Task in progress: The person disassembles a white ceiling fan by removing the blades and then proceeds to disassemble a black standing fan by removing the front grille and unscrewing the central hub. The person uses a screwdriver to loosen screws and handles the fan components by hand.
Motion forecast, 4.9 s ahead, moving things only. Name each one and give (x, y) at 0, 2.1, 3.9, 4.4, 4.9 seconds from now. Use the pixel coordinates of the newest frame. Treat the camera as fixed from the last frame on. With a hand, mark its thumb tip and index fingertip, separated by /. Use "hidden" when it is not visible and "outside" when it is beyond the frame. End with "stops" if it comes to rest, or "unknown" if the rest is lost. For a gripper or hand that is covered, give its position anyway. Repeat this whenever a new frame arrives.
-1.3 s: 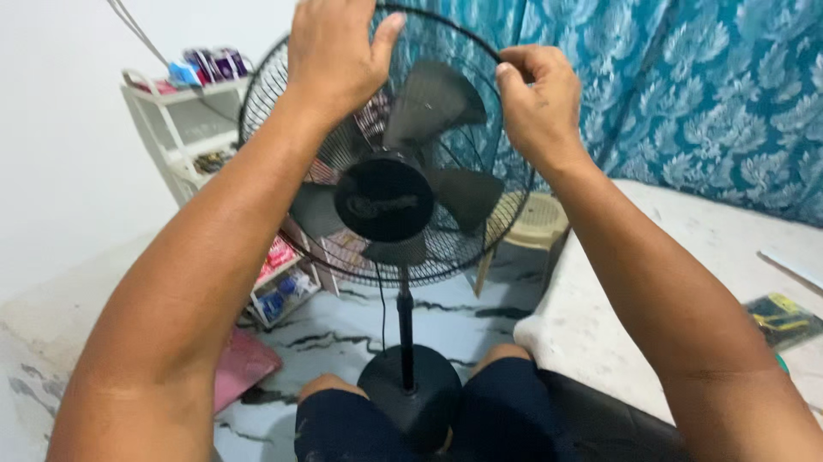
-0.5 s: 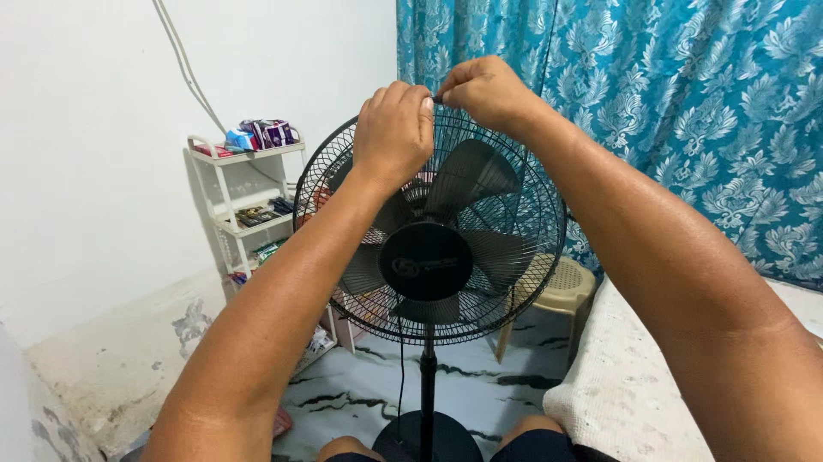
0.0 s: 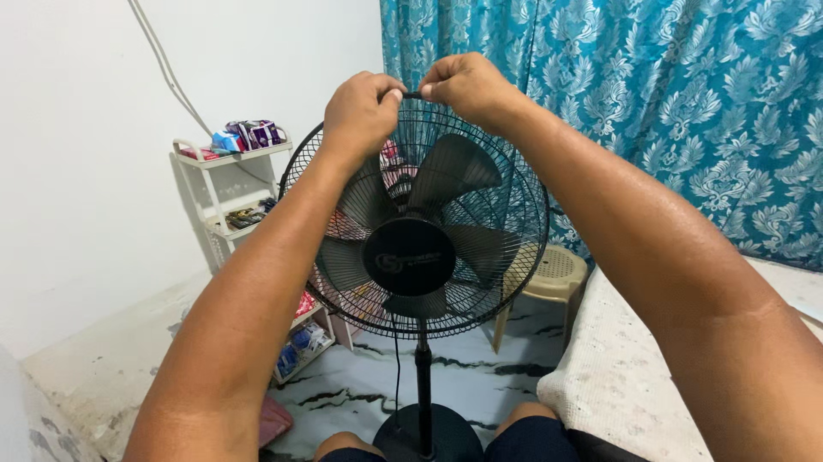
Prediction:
black wire front fan grille: (410, 246) (433, 243) (434, 238) (429, 240) (416, 253)
left hand: (395, 93)/(400, 94) (293, 170)/(302, 167) (282, 165)/(283, 169) (279, 160)/(282, 162) (297, 199)/(278, 193)

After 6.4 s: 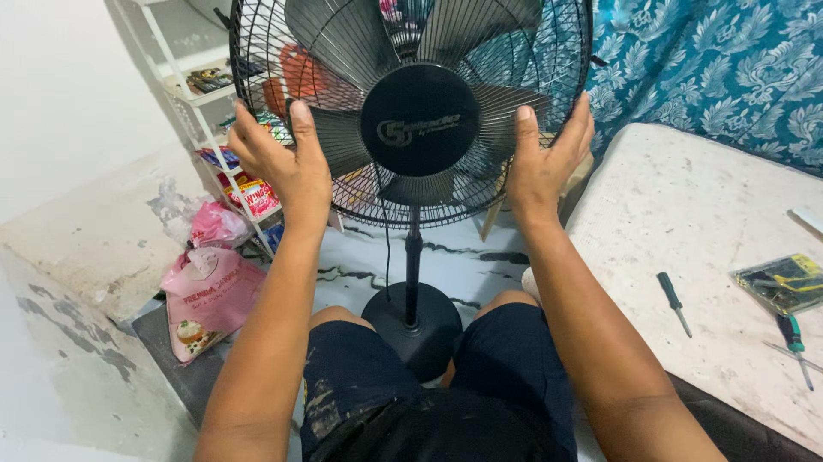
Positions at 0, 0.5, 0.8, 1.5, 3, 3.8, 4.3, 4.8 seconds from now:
black wire front fan grille: (419, 113) (421, 108) (416, 111) (431, 116) (397, 107) (389, 110) (390, 112) (406, 116)
left hand: (302, 109)/(234, 103) (305, 106)/(240, 98) (301, 102)/(230, 95) (277, 163)/(266, 152) (334, 188)/(337, 193) (314, 182)/(309, 174) (327, 190)/(306, 194) (350, 205)/(338, 204)
right hand: (525, 112)/(586, 94) (523, 106)/(587, 87) (521, 109)/(582, 94) (529, 142)/(569, 132) (485, 189)/(482, 192) (497, 184)/(524, 168) (491, 187)/(537, 166) (504, 169)/(553, 149)

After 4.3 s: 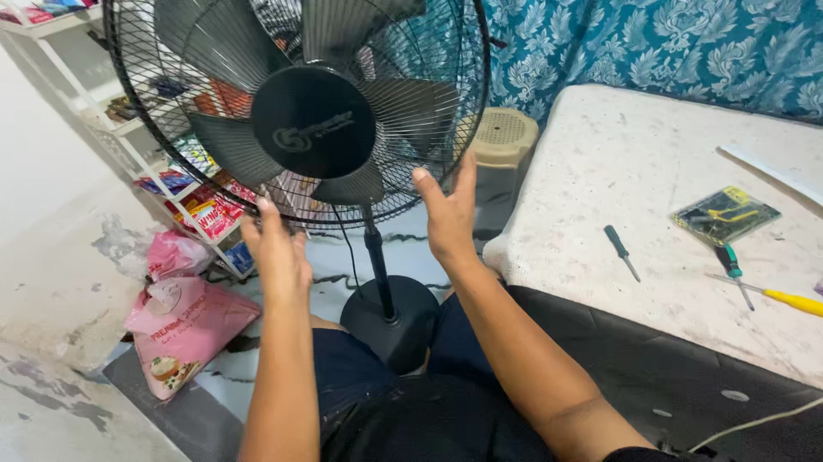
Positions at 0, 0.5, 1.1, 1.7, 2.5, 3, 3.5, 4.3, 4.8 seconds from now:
black wire front fan grille: (312, 114) (329, 115) (340, 108) (344, 115) (330, 136) (341, 163) (354, 190) (462, 202) (515, 308)
left hand: (264, 202)/(248, 210) (292, 213)/(282, 215) (272, 208)/(268, 208) (250, 218)/(273, 216) (250, 235)/(275, 214) (237, 252)/(269, 225) (227, 285)/(245, 239) (298, 296)/(303, 257) (317, 290)/(360, 266)
right hand: (420, 172)/(465, 146) (430, 153)/(475, 126) (435, 148)/(469, 118) (445, 151)/(472, 124) (432, 184)/(405, 189) (453, 189)/(411, 198) (490, 189)/(441, 185) (569, 212)/(516, 199) (631, 226)/(580, 190)

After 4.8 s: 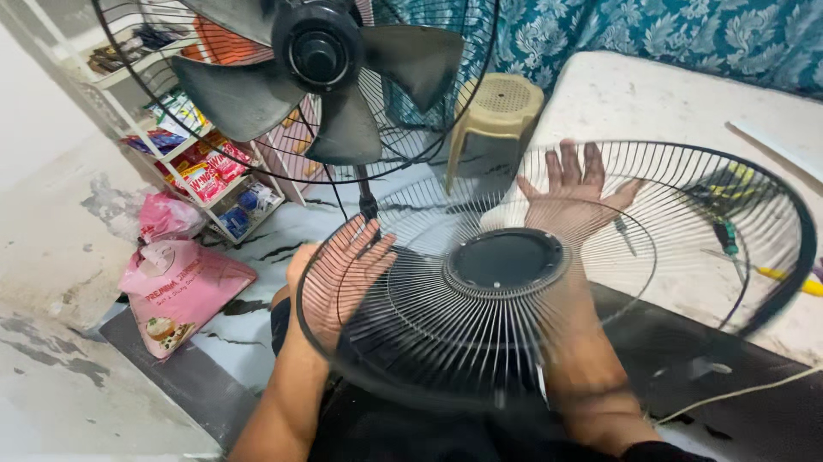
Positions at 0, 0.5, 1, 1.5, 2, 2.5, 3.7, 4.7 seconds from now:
black wire front fan grille: (514, 264) (478, 258) (473, 230) (567, 217) (607, 222) (603, 217) (603, 217) (695, 147)
left hand: (321, 241)/(364, 220) (259, 221)/(353, 218) (310, 219)/(328, 185) (428, 150)/(445, 137) (511, 160)/(511, 161) (523, 164)/(513, 145) (588, 312)/(611, 282) (626, 169)/(637, 143)
right hand: (635, 187)/(586, 150) (593, 173)/(566, 157) (702, 162)/(636, 143) (746, 212)/(756, 171) (764, 243)/(778, 218) (731, 244)/(747, 229) (700, 284)/(695, 277) (677, 185)/(718, 160)

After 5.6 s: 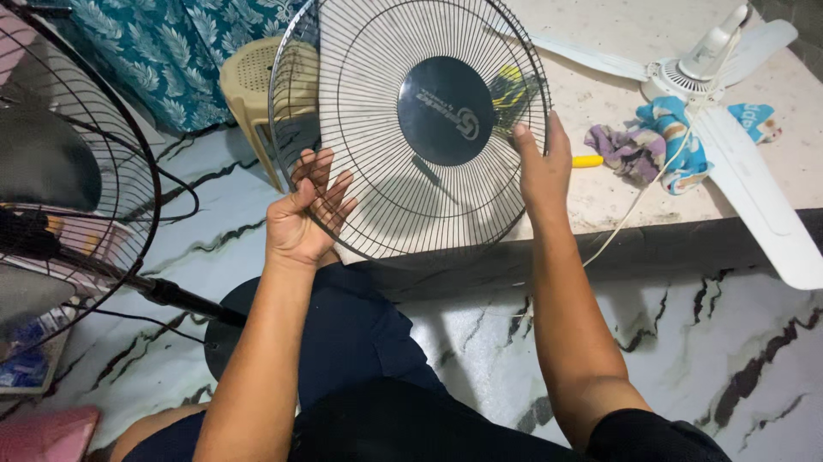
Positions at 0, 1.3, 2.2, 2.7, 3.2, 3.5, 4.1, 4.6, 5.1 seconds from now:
black wire front fan grille: (437, 113) (444, 145) (451, 116) (452, 118) (426, 152) (421, 164) stops
left hand: (303, 182)/(308, 153) (419, 270)/(445, 254) (417, 262)/(435, 247) (417, 262)/(437, 248) (407, 261)/(430, 245) (417, 258)/(418, 249) (410, 259)/(406, 253) (416, 260)/(407, 254) (414, 265)/(406, 252)
right hand: (521, 129)/(551, 113) (564, 186)/(551, 147) (570, 217)/(570, 143) (571, 218)/(570, 145) (530, 183)/(518, 153) (516, 178)/(511, 164) (504, 182)/(519, 156) (425, 214)/(440, 175) (423, 215)/(438, 177)

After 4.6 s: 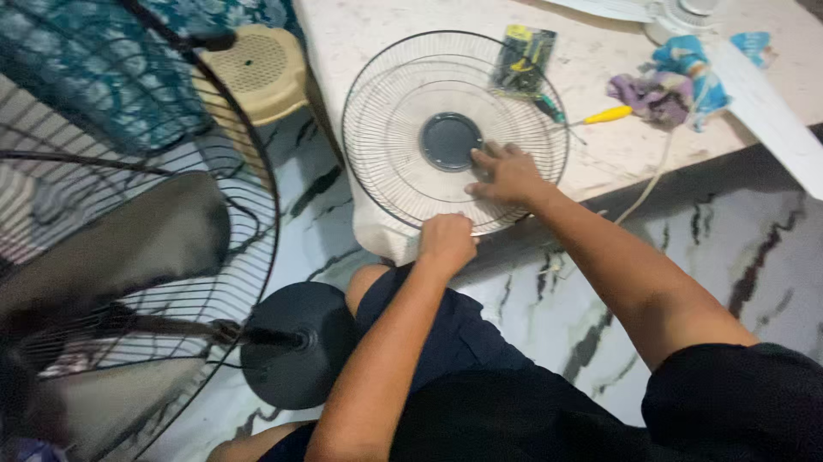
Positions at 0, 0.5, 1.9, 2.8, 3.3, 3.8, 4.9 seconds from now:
left hand: (477, 240)/(465, 236) (475, 245)/(462, 233) (457, 236)/(456, 230) (494, 230)/(466, 197) (479, 199)/(454, 169) (485, 237)/(491, 189) (480, 240)/(486, 208)
right hand: (469, 192)/(474, 149) (466, 194)/(472, 152) (463, 199)/(468, 158) (461, 191)/(461, 152) (466, 191)/(463, 158) (549, 148)/(547, 136) (550, 158)/(550, 151)

